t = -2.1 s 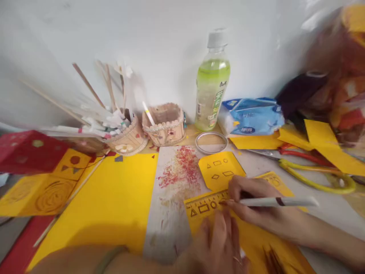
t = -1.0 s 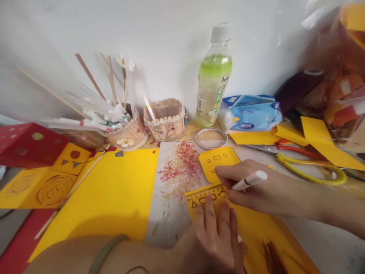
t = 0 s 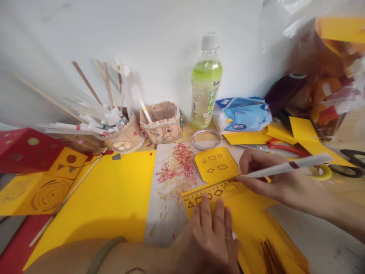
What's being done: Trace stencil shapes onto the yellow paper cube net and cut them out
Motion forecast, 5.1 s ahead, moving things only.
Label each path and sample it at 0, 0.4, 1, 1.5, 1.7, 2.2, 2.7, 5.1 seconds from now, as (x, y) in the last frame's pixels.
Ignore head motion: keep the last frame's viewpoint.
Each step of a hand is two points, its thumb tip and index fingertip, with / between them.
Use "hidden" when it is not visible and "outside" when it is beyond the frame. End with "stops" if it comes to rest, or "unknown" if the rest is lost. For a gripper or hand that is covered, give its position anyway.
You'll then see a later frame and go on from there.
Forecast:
white marker with dark red band: (282, 168) (284, 188) (278, 187) (258, 173) (261, 173) (249, 174) (243, 181) (329, 222)
clear stencil ruler: (228, 188) (228, 188) (227, 188) (228, 189) (228, 188) (228, 188) (222, 190) (231, 201)
left hand: (236, 233)/(228, 210) (235, 235)/(228, 209) (235, 234)/(227, 208) (240, 232)/(228, 209) (238, 233)/(228, 210) (239, 231)/(228, 208) (240, 233)/(228, 209) (240, 270)/(232, 272)
right hand: (236, 175)/(250, 179) (240, 187)/(253, 192) (236, 187)/(251, 193) (236, 185)/(247, 187) (240, 185)/(251, 186) (238, 181)/(245, 185) (231, 184)/(238, 189) (291, 200)/(271, 191)

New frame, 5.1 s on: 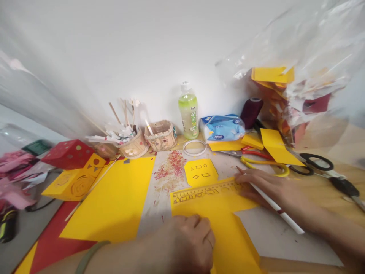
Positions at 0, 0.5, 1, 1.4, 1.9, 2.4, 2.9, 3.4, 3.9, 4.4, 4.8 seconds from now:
white marker with dark red band: (270, 202) (257, 196) (257, 193) (257, 192) (290, 168) (266, 181) (262, 184) (263, 182) (267, 188) (246, 171) (259, 152)
clear stencil ruler: (208, 192) (217, 187) stops
left hand: (208, 240)/(203, 242) (221, 199)/(229, 193) (221, 196)/(227, 190) (221, 194)/(226, 189) (217, 196)/(225, 190) (219, 196)/(224, 189) stops
right hand: (246, 187)/(236, 184) (240, 187)/(235, 176) (239, 188)/(237, 176) (239, 188)/(239, 177) (255, 163)/(247, 167) (228, 178)/(242, 184) (226, 180)/(239, 187) (227, 180)/(241, 185) (228, 181)/(241, 186) (226, 179)/(237, 181) (228, 163)/(241, 169)

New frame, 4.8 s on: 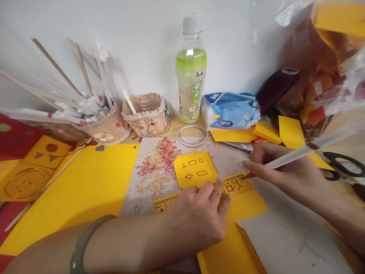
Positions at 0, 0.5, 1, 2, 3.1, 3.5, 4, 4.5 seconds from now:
white marker with dark red band: (297, 155) (311, 205) (304, 204) (306, 216) (276, 164) (279, 164) (298, 173) (307, 200)
right hand: (241, 163)/(259, 173) (247, 186)/(265, 195) (243, 186)/(256, 195) (246, 188)/(262, 199) (241, 183)/(256, 179) (242, 184)/(256, 180) (243, 185)/(261, 184) (241, 187)/(257, 192)

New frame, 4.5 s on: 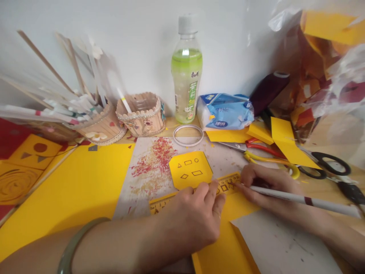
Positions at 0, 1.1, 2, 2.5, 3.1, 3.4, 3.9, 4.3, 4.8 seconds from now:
white marker with dark red band: (297, 198) (288, 183) (266, 165) (264, 164) (321, 169) (317, 200) (307, 199) (305, 195) (272, 167)
right hand: (235, 186)/(250, 190) (233, 185)/(250, 187) (232, 184)/(248, 180) (232, 182)/(244, 181) (247, 166)/(268, 175) (249, 179)/(268, 189) (247, 178)/(265, 191) (246, 180)/(266, 191) (242, 179)/(256, 179)

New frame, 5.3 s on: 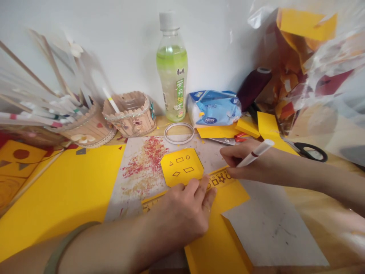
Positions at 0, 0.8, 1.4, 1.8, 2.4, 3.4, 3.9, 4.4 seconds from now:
white marker with dark red band: (251, 157) (260, 156) (343, 223) (356, 250) (295, 263) (309, 246) hidden hidden
clear stencil ruler: (200, 185) (200, 186) (226, 166) (204, 214) (192, 206) (202, 205) (204, 151) (204, 211)
yellow paper cube net: (214, 210) (214, 210) (214, 210) (214, 210) (196, 210) (202, 208) (206, 220) (206, 220)
left hand: (207, 200)/(214, 187) (206, 200)/(213, 188) (204, 197)/(224, 183) (221, 231)/(233, 215) (191, 264)/(199, 251) (200, 261)/(187, 271) (239, 219)/(246, 204) (186, 205)/(195, 199)
right hand: (233, 169)/(243, 168) (228, 162)/(245, 165) (270, 182)/(258, 175) (280, 196)/(270, 189) (252, 219)/(232, 211) (256, 205)/(256, 209) (263, 239)/(269, 220) unknown

